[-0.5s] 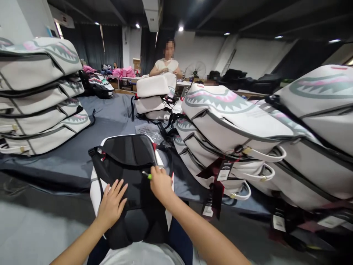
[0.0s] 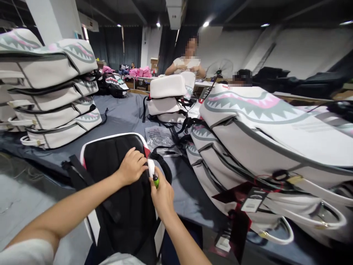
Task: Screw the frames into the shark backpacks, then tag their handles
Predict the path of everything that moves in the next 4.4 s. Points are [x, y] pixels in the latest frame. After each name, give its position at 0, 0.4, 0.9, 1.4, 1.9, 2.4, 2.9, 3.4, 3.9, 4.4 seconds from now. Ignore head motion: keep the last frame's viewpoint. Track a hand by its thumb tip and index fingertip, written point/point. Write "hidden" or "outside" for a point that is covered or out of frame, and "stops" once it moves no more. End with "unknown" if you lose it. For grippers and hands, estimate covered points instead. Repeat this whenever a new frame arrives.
white shark backpack: [122, 195] [128, 192] [135, 186] [133, 180] [132, 179] [132, 175] [135, 171] [136, 170] stops
green screwdriver: [156, 180] [165, 195] [177, 191] [175, 186] [184, 184] [172, 182] [181, 189] stops
left hand: [147, 168]/[146, 164] [160, 186]/[151, 180] [153, 178]/[151, 169] [154, 183]/[154, 178] [154, 183]/[155, 177] [155, 180]/[155, 179] [161, 184]/[161, 184] stops
right hand: [154, 178]/[155, 167] [163, 191]/[163, 176] [169, 183]/[172, 177] [174, 181]/[171, 170] [174, 178]/[171, 178] [162, 177]/[161, 180] [169, 181]/[166, 186] stops

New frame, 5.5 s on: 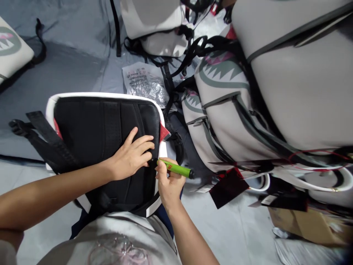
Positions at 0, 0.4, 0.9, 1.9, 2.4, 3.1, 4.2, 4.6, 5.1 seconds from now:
white shark backpack: [109, 153] [114, 172] outside [147, 205] [146, 200] [146, 189] [142, 187] stops
green screwdriver: [176, 169] [171, 174] outside [155, 195] [156, 187] [164, 172] [157, 167] stops
left hand: [148, 160]/[148, 159] [141, 162]/[141, 152] [100, 257]/[57, 229] [134, 156]/[138, 118] [133, 153]/[141, 122] [145, 148]/[162, 125] [138, 146]/[148, 120] stops
right hand: [158, 163]/[157, 160] [154, 171]/[152, 170] unknown

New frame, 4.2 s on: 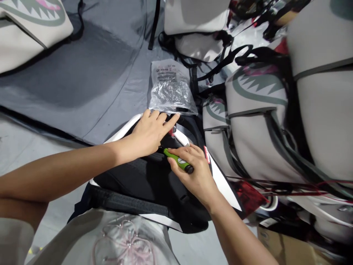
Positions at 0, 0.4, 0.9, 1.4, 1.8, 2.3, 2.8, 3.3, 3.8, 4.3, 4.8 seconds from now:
white shark backpack: [157, 177] [156, 176] [156, 175] [155, 174] [154, 174] [154, 174] [154, 174] [165, 179] [167, 182] [167, 185] [167, 185]
green screwdriver: [178, 160] [176, 159] [176, 160] [175, 161] [174, 160] [173, 160] [172, 159] [163, 156] [159, 159] [159, 164] [150, 159]
left hand: [160, 138]/[177, 114] [160, 137]/[177, 114] [160, 137]/[177, 114] [160, 136]/[176, 114] [160, 137]/[176, 115] [160, 137]/[176, 115] [158, 137]/[175, 114] [139, 145]/[164, 111] [133, 138]/[162, 112] [129, 139]/[157, 111] [129, 137]/[149, 109]
right hand: [168, 158]/[165, 152] [167, 157]/[164, 152] [166, 156]/[164, 151] [165, 156]/[164, 151] [165, 157]/[163, 152] [166, 158]/[164, 152] [164, 156]/[162, 152] [154, 152]/[151, 147] [153, 157]/[151, 152] [151, 163]/[148, 156] [143, 158]/[140, 151]

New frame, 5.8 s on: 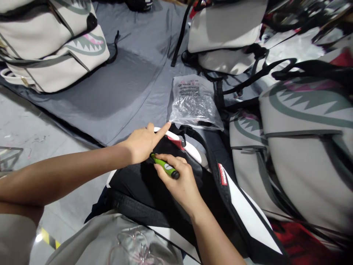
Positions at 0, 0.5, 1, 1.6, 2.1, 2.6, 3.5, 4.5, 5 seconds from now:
white shark backpack: [183, 199] [180, 197] [181, 195] [180, 196] [179, 195] [177, 195] [167, 191] [167, 187] [172, 214]
green screwdriver: [165, 167] [167, 165] [166, 165] [172, 168] [169, 167] [169, 166] [248, 142] [224, 123] [225, 159]
small black and pink tag: hidden hidden hidden hidden hidden hidden hidden [211, 121] [184, 154]
left hand: [149, 147]/[168, 124] [149, 147]/[168, 124] [150, 147]/[168, 124] [150, 147]/[168, 124] [150, 146]/[168, 124] [150, 146]/[168, 124] [149, 145]/[167, 125] [148, 143]/[168, 125] [172, 149]/[176, 140]
right hand: [159, 165]/[157, 158] [161, 165]/[158, 158] [161, 165]/[156, 158] [162, 164]/[159, 159] [160, 163]/[159, 160] [161, 163]/[159, 159] [231, 138]/[222, 129] [222, 123]/[220, 122] [195, 156]/[193, 147]

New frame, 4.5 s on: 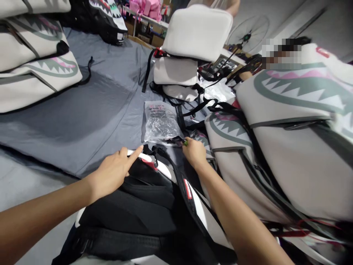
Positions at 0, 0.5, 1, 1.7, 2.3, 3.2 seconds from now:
white shark backpack: [143, 213] [149, 240] [142, 233] [141, 222] stops
green screwdriver: [185, 142] [184, 183] [169, 185] [137, 190] [122, 178] [135, 175]
small black and pink tag: [175, 141] [155, 181] [149, 176] hidden hidden hidden
left hand: [124, 168]/[141, 148] [144, 177]/[148, 167] [122, 186]/[126, 175] [117, 193]/[112, 171] [115, 190]/[104, 168] [118, 190]/[108, 168]
right hand: [183, 142]/[182, 141] [163, 183]/[161, 173] [165, 182]/[153, 177] [140, 186]/[137, 190] [121, 180]/[114, 180] [128, 179]/[126, 171]

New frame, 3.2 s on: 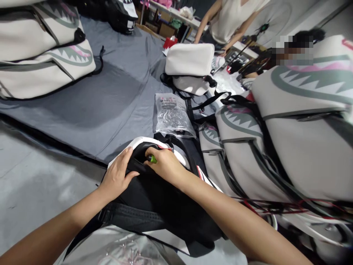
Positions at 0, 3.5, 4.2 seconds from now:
white shark backpack: [157, 197] [101, 76] [101, 76]
white shark backpack: [309, 125] [171, 178] [145, 187]
green screwdriver: [152, 159] [341, 240] [202, 221]
left hand: [137, 171]/[131, 150] [119, 134]/[113, 121] [111, 150]/[102, 139]
right hand: [147, 162]/[144, 155] [269, 209]/[260, 213] [214, 199]/[185, 189]

